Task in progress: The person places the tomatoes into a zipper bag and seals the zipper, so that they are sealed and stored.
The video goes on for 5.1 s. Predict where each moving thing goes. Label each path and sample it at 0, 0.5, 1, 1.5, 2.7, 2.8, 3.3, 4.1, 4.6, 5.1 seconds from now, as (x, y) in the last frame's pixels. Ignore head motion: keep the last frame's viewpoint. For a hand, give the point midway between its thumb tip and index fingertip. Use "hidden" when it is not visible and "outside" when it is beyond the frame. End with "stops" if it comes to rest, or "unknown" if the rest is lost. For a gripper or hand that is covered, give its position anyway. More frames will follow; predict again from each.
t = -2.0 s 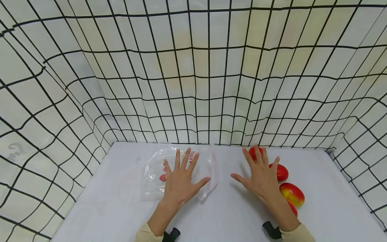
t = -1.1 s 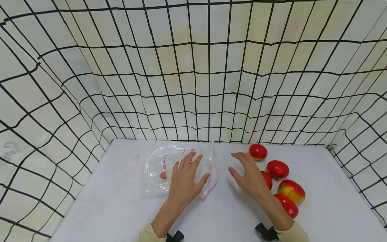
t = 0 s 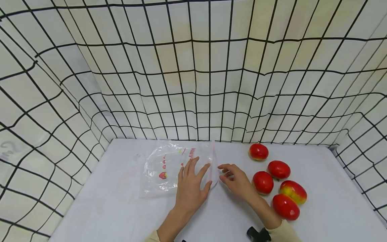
left hand: (202, 173) (203, 174) (203, 174) (201, 174) (200, 180) (200, 179) (196, 172) (194, 172) (197, 170) (196, 169)

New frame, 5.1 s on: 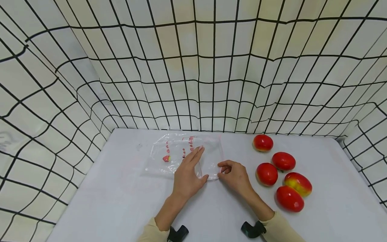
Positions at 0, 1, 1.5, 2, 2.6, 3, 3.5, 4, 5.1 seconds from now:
right hand: (211, 170) (215, 166) (223, 160) (235, 155) (244, 155) (250, 155) (253, 158) (254, 161) (257, 167)

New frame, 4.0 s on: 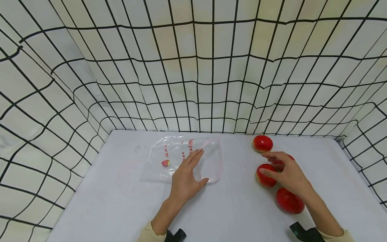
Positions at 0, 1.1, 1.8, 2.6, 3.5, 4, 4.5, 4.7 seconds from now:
red tomato: (266, 175) (266, 175) (264, 174) (261, 171) (252, 166) (247, 163) (242, 163) (239, 163)
right hand: (254, 162) (257, 168) (254, 172) (251, 170) (243, 165) (239, 162) (234, 162) (231, 162)

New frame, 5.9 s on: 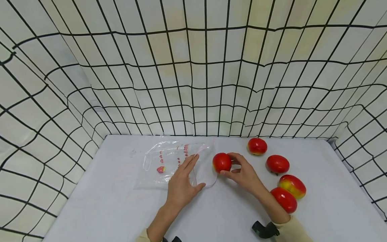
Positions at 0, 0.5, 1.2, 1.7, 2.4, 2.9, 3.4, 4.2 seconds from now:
red tomato: (222, 163) (219, 162) (213, 158) (208, 160) (196, 154) stops
right hand: (217, 163) (213, 161) (210, 160) (206, 162) (214, 156) (232, 144) (241, 140) (247, 142)

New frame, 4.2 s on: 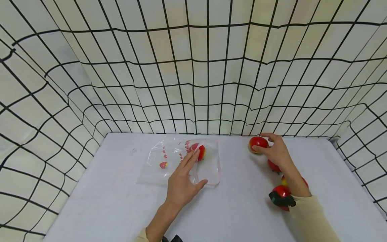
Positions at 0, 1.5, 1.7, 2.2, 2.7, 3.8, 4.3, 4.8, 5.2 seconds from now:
red tomato: (258, 145) (240, 155) (240, 155) (237, 157) (233, 158) (227, 161) (225, 162) (221, 165) (218, 168)
right hand: (249, 140) (233, 155) (234, 155) (229, 155) (226, 157) (221, 162) (220, 163) (216, 166) (212, 168)

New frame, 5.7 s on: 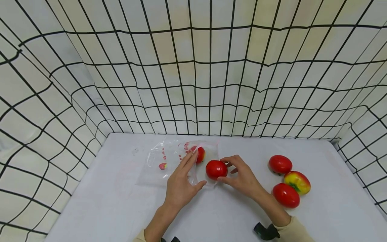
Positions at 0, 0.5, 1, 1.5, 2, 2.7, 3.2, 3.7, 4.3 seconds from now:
red tomato: (216, 170) (214, 170) (210, 168) (207, 168) stops
right hand: (211, 169) (210, 170) (210, 168) (208, 168) (209, 169) (221, 165) (229, 162) (240, 164) (252, 165)

